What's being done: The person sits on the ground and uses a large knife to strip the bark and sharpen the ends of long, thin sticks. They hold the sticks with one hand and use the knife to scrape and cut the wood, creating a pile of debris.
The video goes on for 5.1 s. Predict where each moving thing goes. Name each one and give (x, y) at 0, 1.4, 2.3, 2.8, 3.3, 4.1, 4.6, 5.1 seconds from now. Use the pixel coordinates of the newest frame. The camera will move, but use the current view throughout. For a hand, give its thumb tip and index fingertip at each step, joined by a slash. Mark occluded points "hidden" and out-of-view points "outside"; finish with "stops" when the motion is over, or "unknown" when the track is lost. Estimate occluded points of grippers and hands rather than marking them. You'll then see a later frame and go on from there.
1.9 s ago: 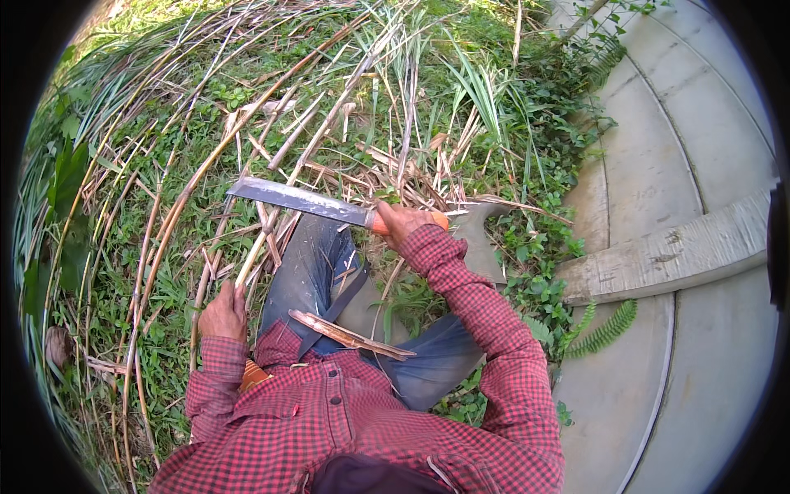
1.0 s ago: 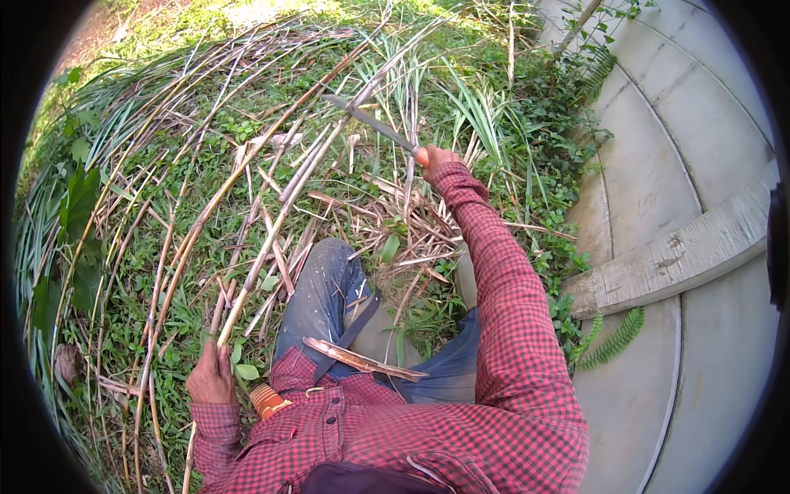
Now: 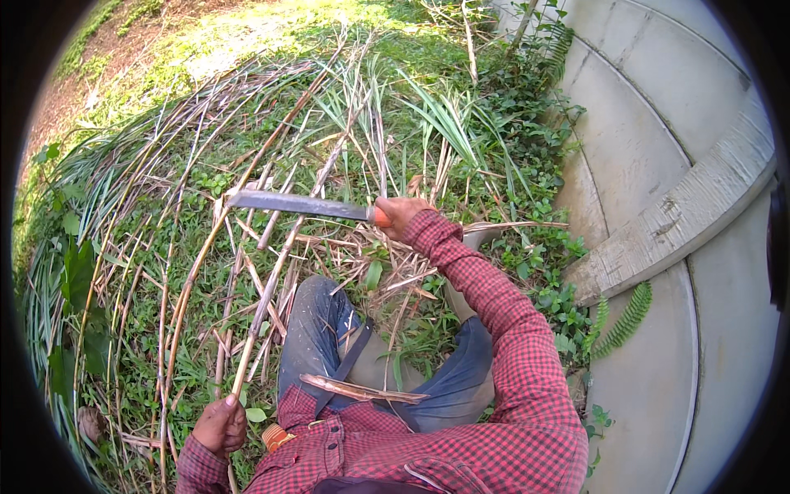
machete with orange handle: (333, 209) (369, 201) (382, 221) (372, 254) (354, 268) (386, 231) (336, 225) (337, 240)
long pale cane stick: (284, 253) (305, 278) (315, 288) (315, 291) (307, 301) (281, 292) (266, 290) (271, 286)
left hand: (229, 395)/(236, 421) (264, 401)/(268, 422) (285, 391)/(284, 409) (286, 393)/(285, 410) (284, 386)/(285, 396) (256, 359)/(260, 385) (239, 371)/(243, 400) (238, 365)/(241, 393)
right hand: (383, 224)/(384, 208) (400, 243)/(411, 225) (389, 234)/(403, 230) (386, 270)/(393, 263) (369, 287)/(379, 290) (396, 260)/(401, 259) (351, 249)/(358, 244) (345, 262)/(352, 268)

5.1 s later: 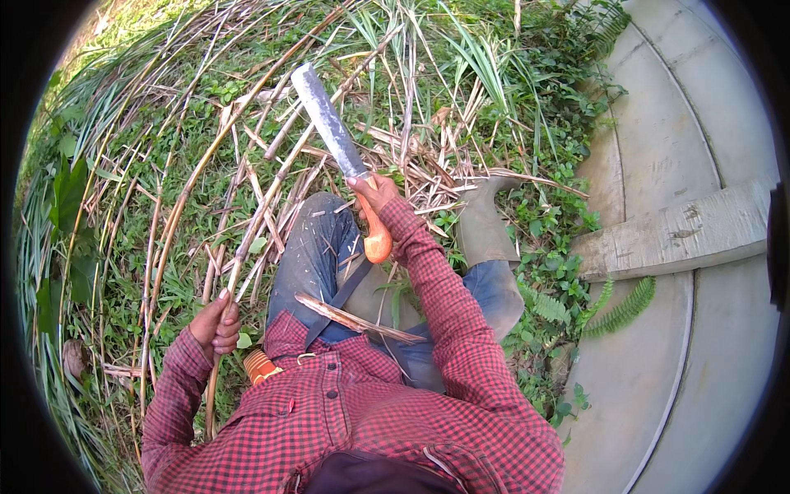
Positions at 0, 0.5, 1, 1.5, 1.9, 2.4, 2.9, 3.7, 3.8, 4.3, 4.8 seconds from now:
machete with orange handle: (346, 156) (355, 150) (351, 158) (389, 196) (454, 226) (446, 222) (443, 205) (437, 200) (429, 178) (273, 191) (420, 146)
long pale cane stick: (268, 200) (278, 197) (304, 191) (296, 209) (295, 199) (293, 189) (295, 205) (260, 191) (264, 197) (291, 181) (272, 194)
left hand: (224, 290)/(225, 323) (226, 302)/(222, 335) (242, 316)/(237, 344) (245, 297)/(248, 290) (305, 186)/(298, 178) (303, 172)/(299, 171) (295, 199)/(313, 205) (246, 216)/(247, 236) (246, 228)/(247, 253) (251, 265)/(253, 297) (246, 271)/(250, 301)
right hand: (352, 180)/(358, 188) (358, 185)/(362, 189) (360, 188)/(364, 189) (393, 234)/(395, 233) (445, 265)/(442, 263) (434, 265)/(438, 261) (431, 257)/(441, 247) (424, 247)/(439, 233) (425, 245)/(441, 228) (342, 188)/(345, 168) (446, 190)/(459, 177)

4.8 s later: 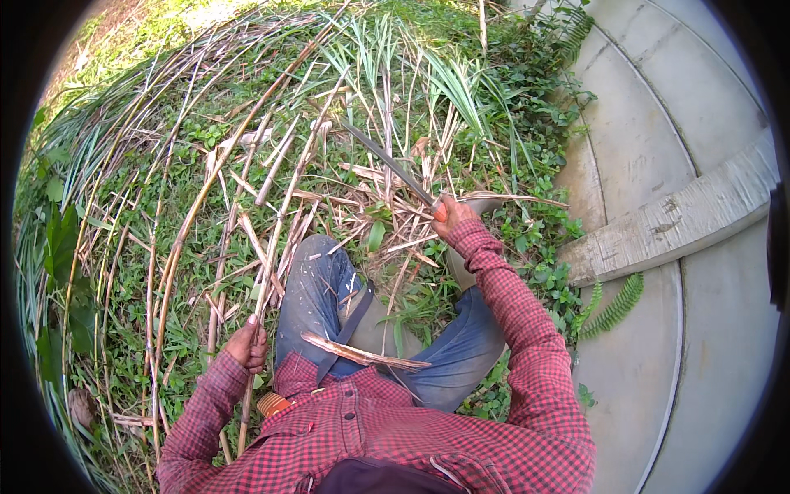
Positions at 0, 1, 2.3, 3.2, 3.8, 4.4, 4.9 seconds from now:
machete with orange handle: (407, 180) (396, 155) (389, 150) (377, 229) (381, 245) stops
long pale cane stick: (274, 241) (282, 247) (293, 244) (241, 221) (320, 255) (313, 258) (294, 276)
left hand: (251, 315)/(258, 343) (253, 336)/(254, 346) (260, 341)/(256, 344) (273, 192)/(267, 192) (360, 177)/(357, 169) (295, 237)/(279, 226) (236, 392)/(254, 415)
right hand: (435, 221)/(447, 206) (417, 172)/(425, 166) (423, 162)/(427, 151) (383, 265)/(396, 250) (296, 342)/(273, 323) (291, 280)/(288, 283) (329, 162)/(319, 165)

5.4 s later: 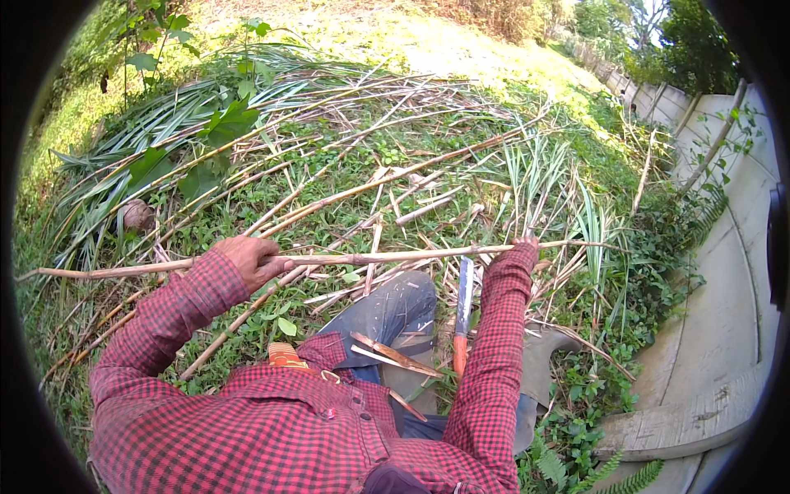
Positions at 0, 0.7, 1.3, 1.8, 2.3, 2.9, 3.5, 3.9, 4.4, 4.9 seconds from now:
long pale cane stick: (339, 259) (347, 226) (330, 231) (358, 181) hidden hidden hidden hidden hidden hidden
long orange-brown cane stick: (302, 212) (302, 212) (302, 212) (302, 212) (302, 212) (344, 191) (373, 157) (339, 211) (398, 231) (398, 231)
long thin tan cane stick: hidden hidden hidden hidden hidden (311, 119) (311, 119) (311, 119) (338, 167) (343, 62)
left hand: (287, 266)/(267, 267) (310, 207)/(310, 215) (287, 215)/(282, 215) (240, 171)/(228, 155) (234, 86)/(230, 78) (326, 206)/(318, 204) (335, 174)/(327, 173) (323, 226)/(316, 226) (321, 166)/(324, 167) (293, 70)/(301, 66)
right hand: (502, 256)/(517, 258) (526, 264)/(546, 257) (527, 274)/(548, 259) (589, 217)/(584, 220) (486, 290)/(487, 286) (451, 356)/(464, 349) (440, 346)/(457, 346) (436, 344)/(454, 339) (436, 352)/(457, 347) (438, 353)/(453, 350)

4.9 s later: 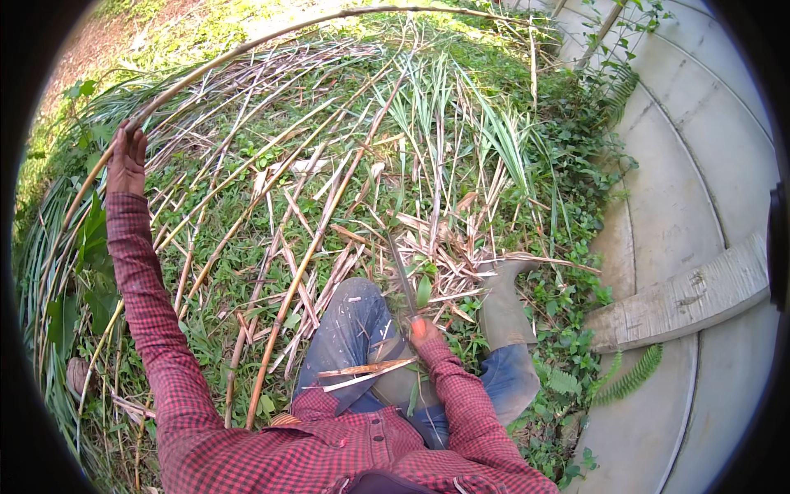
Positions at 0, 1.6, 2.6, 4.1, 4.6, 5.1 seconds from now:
machete with orange handle: (406, 287) (404, 291) (404, 287) (411, 269) (412, 288) (400, 281)
long orange-brown cane stick: (314, 245) (314, 245) (314, 245) (107, 243) (129, 238) (125, 209)
long thin tan cane stick: (173, 90) hidden hidden hidden hidden (202, 221)
left hand: (122, 138)/(129, 127) (135, 482)/(133, 468) (288, 302)/(278, 286) (49, 318)/(44, 327) (64, 336)/(58, 310) (64, 407)/(69, 411)
right hand: (411, 335)/(423, 323) (404, 336)/(417, 324) (404, 338)/(417, 324) (412, 321)/(422, 305) (412, 334)/(421, 315) (407, 336)/(417, 318)

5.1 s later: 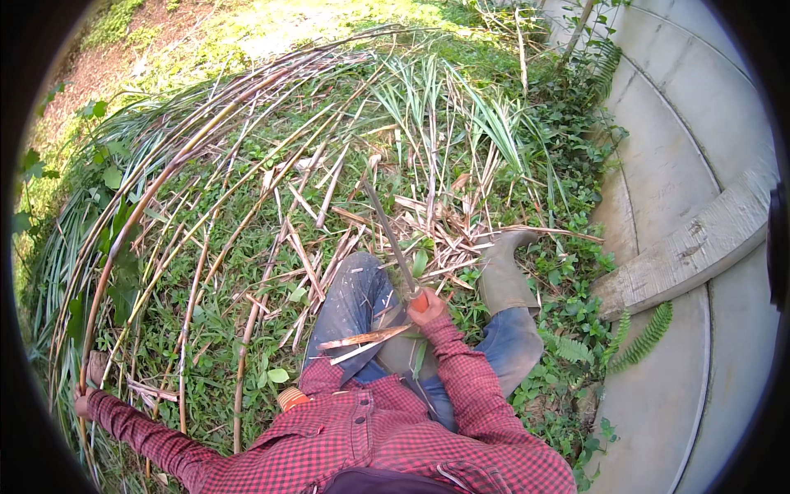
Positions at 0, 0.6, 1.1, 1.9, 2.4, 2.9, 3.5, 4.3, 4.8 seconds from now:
machete with orange handle: (397, 253) (408, 247) (408, 251) (400, 252) (350, 263) (343, 299) (352, 319) (421, 217) (370, 252)
long orange-brown cane stick: (142, 207) (272, 233) (279, 225) (304, 275) (291, 284) (305, 278) (336, 275) (319, 280) (314, 284)
left hand: (76, 395)/(80, 400) (208, 233)/(205, 232) (268, 246)/(260, 246) (262, 380)/(258, 381) (256, 386)/(252, 373) (284, 366)/(280, 354) (285, 367)/(282, 355) (258, 417)/(261, 429) (261, 425)/(260, 429)
right hand: (409, 307)/(418, 290) (412, 303)/(423, 285) (411, 308)/(422, 291) (409, 304)/(419, 289) (367, 277)/(363, 291) (368, 306)/(365, 319) (370, 328)/(371, 341) (416, 234)/(421, 235) (377, 262)/(377, 258)

